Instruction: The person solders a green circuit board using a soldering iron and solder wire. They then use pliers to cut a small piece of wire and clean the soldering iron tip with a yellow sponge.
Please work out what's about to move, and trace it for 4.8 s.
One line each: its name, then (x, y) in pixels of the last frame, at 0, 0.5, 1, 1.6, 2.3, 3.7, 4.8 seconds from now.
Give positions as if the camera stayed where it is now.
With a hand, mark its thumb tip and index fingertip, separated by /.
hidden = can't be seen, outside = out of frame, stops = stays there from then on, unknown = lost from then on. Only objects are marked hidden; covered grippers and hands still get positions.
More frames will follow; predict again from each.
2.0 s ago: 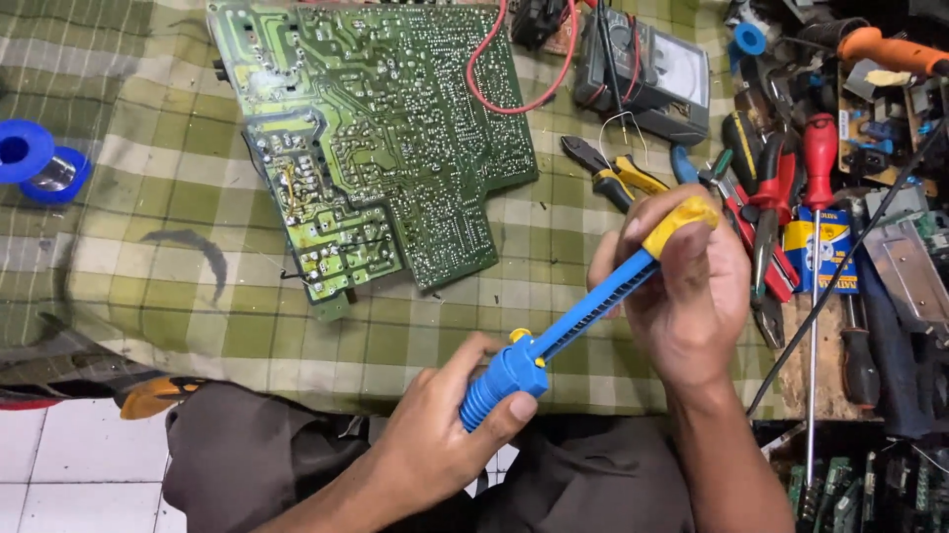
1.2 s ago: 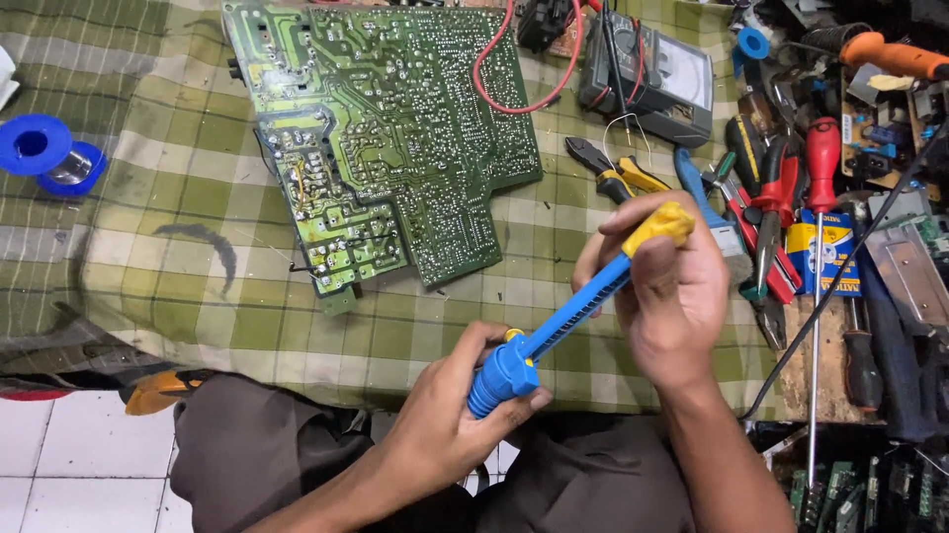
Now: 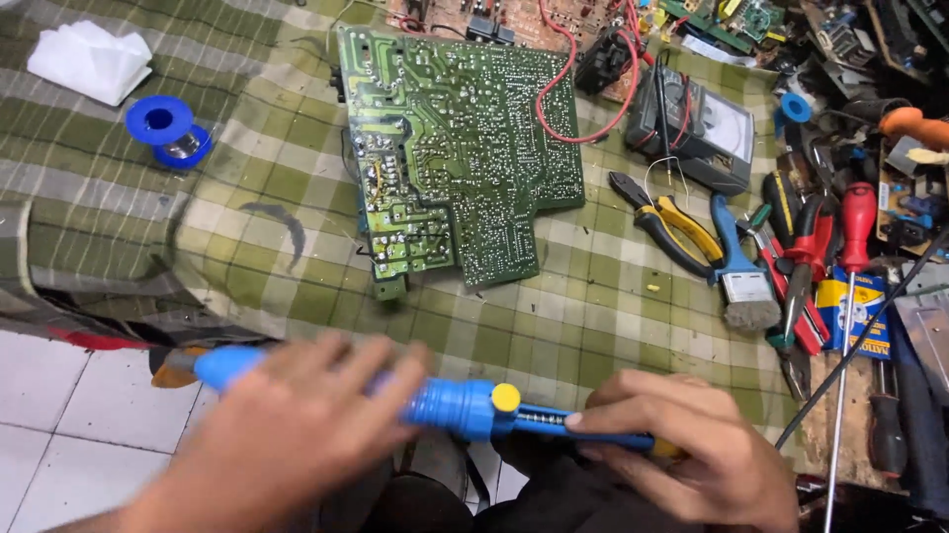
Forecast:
blue desoldering pump barrel: (334, 388) (310, 451) (344, 445) (319, 407) (325, 446) (335, 419) (375, 421)
blue pump plunger with yellow cap: (578, 425) (554, 466) (551, 466) (539, 422) (507, 440) (516, 422) (553, 419)
left hand: (423, 422)/(412, 354) (389, 419)/(355, 459) (417, 411)/(386, 446) (398, 372)/(368, 391) (416, 450)/(343, 442) (430, 434)/(359, 406) (403, 380)/(394, 404)
right hand: (587, 453)/(572, 422) (525, 523)/(497, 440) (507, 498)/(510, 457) (530, 447)/(504, 381) (508, 494)/(495, 443) (524, 457)/(518, 416) (526, 455)/(497, 391)

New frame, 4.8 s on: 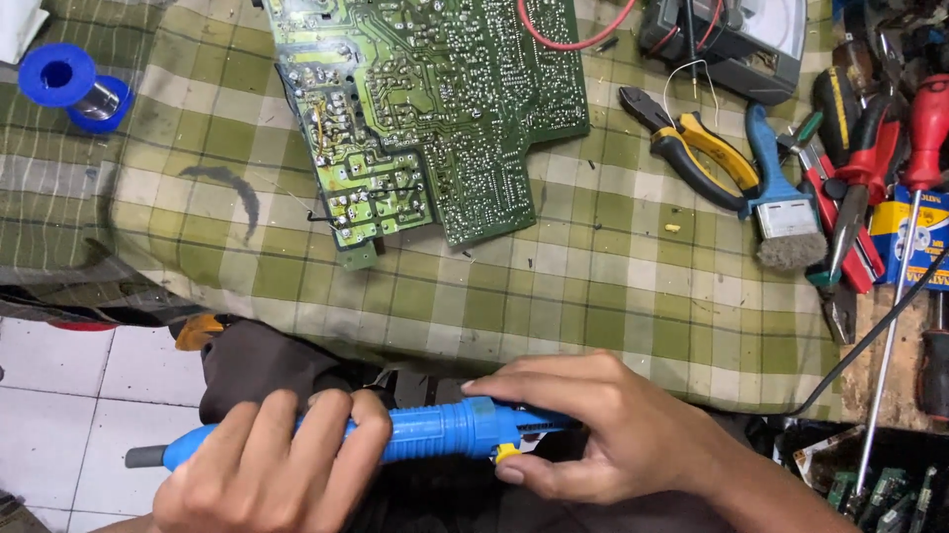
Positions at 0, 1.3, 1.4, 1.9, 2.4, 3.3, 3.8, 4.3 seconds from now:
blue desoldering pump barrel: (311, 441) (369, 412) (391, 397) (381, 388) (393, 384) (297, 420) (368, 481) (416, 443)
blue pump plunger with yellow cap: (534, 423) (535, 412) (532, 398) (560, 405) (575, 402) (588, 407) (661, 391) (675, 393)
left hand: (344, 389)/(341, 413) (441, 381)/(415, 387) (419, 372)/(403, 395) (412, 405)/(403, 386) (411, 378)/(420, 395) (324, 391)/(316, 429) (408, 484)/(384, 480) (447, 462)/(421, 463)
right hand: (499, 470)/(466, 390) (509, 433)/(502, 413) (506, 420)/(518, 395) (484, 429)/(500, 383) (520, 417)/(512, 390) (545, 417)/(541, 390) (595, 409)/(621, 377) (615, 411)/(621, 370)

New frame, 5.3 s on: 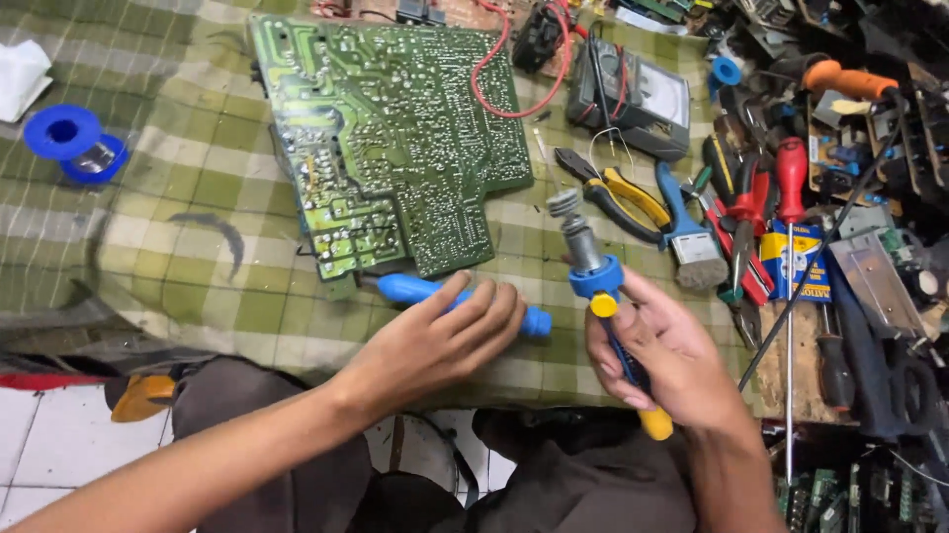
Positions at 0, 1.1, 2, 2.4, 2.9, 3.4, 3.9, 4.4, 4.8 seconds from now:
blue pump plunger with yellow cap: (611, 323) (590, 302) (571, 305) (565, 307) (554, 313) (485, 274) (470, 264) (441, 247) (419, 249)
green-handled screwdriver: (701, 179) (701, 179) (701, 179) (701, 179) (701, 179) (701, 179) (725, 166) (765, 143) (594, 357)
left hand: (488, 327)/(519, 299) (560, 409)/(533, 302) (545, 383)/(539, 337) (541, 378)/(534, 343) (531, 353)/(519, 351) (481, 317)/(479, 315) (458, 310)/(452, 305) (426, 296)/(421, 290) (398, 290)/(404, 285)
right hand: (616, 318)/(574, 262) (654, 267)/(658, 219) (607, 277)/(620, 233) (597, 282)/(609, 234) (594, 285)/(614, 234) (752, 213)/(754, 194) (678, 163)/(716, 166) (739, 106)/(750, 117) (600, 380)/(602, 348)

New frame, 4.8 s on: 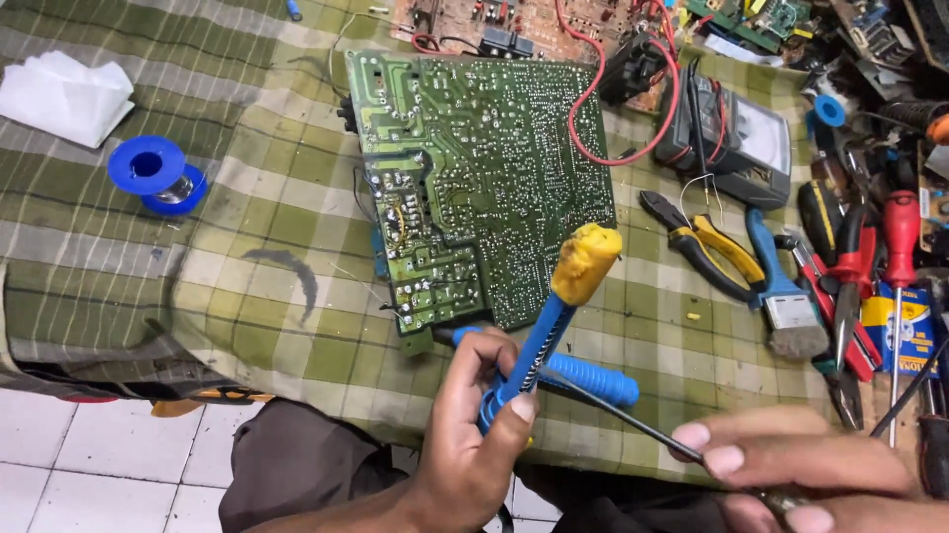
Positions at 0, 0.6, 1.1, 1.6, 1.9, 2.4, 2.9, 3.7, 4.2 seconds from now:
blue pump plunger with yellow cap: (540, 341) (528, 342) (524, 337) (529, 337) (521, 331) (509, 323) (508, 324) (502, 322) (508, 335)
green-handled screwdriver: (719, 466) (687, 479) (682, 476) (675, 474) (674, 476) (655, 474) (647, 472) (621, 463) (627, 477)
left hand: (521, 394)/(516, 376) (508, 395)/(504, 377) (508, 390)/(502, 376) (513, 393)/(503, 377) (509, 386)/(499, 371) (501, 380)/(494, 366) (499, 382)/(492, 368) (492, 383)/(486, 364) (496, 393)/(485, 375)
right hand: outside/(792, 513) outside/(699, 477) outside/(680, 477) outside/(671, 467) outside/(665, 472) outside/(654, 474) outside/(643, 469) (673, 528)/(632, 471) (659, 507)/(684, 466)

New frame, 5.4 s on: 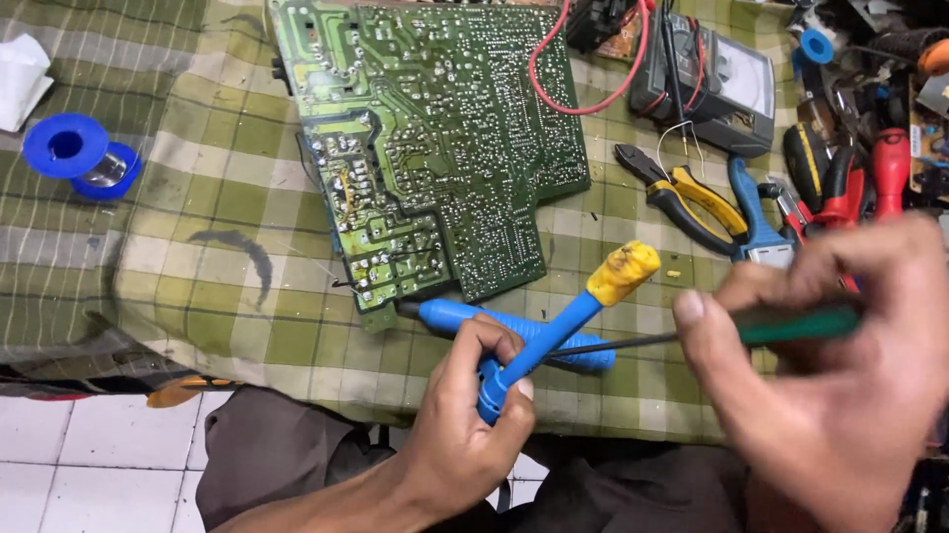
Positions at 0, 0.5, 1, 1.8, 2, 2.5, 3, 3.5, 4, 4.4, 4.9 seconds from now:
blue pump plunger with yellow cap: (558, 329) (565, 321) (510, 296) (470, 287) (467, 287) (450, 284) (445, 284) (436, 282) (497, 301) (497, 302) (480, 287)
green-handled screwdriver: (712, 333) (672, 259) (702, 374) (656, 418) (653, 418) (629, 435) (600, 440) (580, 443) (672, 364) (672, 389) (648, 410)
left hand: (520, 385)/(511, 364) (546, 363)/(536, 358) (494, 350)/(480, 334) (458, 350)/(451, 335) (455, 352)/(448, 336) (443, 352)/(435, 339) (441, 356)/(431, 348) (433, 356)/(426, 343) (483, 367)/(471, 344) (488, 365)/(475, 328) (472, 352)/(461, 322)
right hand: (694, 290)/(804, 291) (647, 227)/(716, 216) (687, 397)/(715, 372) (643, 483)/(655, 420) (649, 456)/(635, 420) (638, 456)/(609, 418) (613, 475)/(592, 429) (572, 467)/(566, 421) (667, 346)/(739, 385) (678, 383)/(706, 380) (657, 448)/(681, 422)

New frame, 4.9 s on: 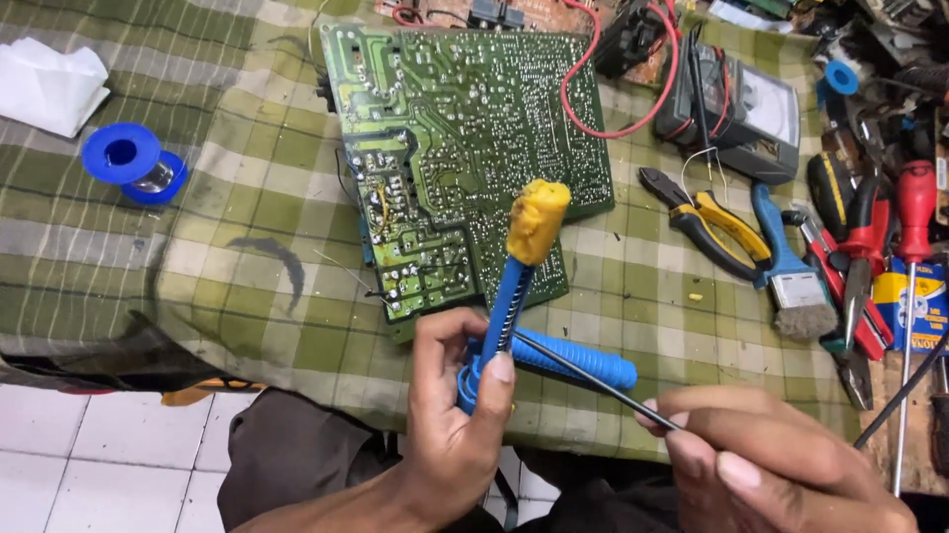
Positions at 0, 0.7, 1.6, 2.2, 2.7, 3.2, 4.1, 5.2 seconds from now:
blue pump plunger with yellow cap: (509, 299) (501, 297) (504, 211) (522, 200) (521, 229) (507, 240) (499, 252) (481, 252)
green-handled screwdriver: (675, 428) (657, 435) (707, 316) (748, 245) (785, 309) (696, 394) (651, 434) (625, 430)
left hand: (500, 363)/(489, 333) (491, 358)/(479, 332) (498, 279)/(487, 252) (522, 269)/(505, 231) (525, 291)/(509, 263) (509, 300)/(490, 266) (500, 312)/(484, 280) (480, 315)/(466, 277)
right hand: (682, 466)/(710, 441) (637, 457)/(682, 455) (670, 301)/(739, 315) (708, 224)/(868, 202) (775, 289)/outside (748, 437)/(642, 377) (632, 430)/(656, 463) (640, 453)/(635, 477)

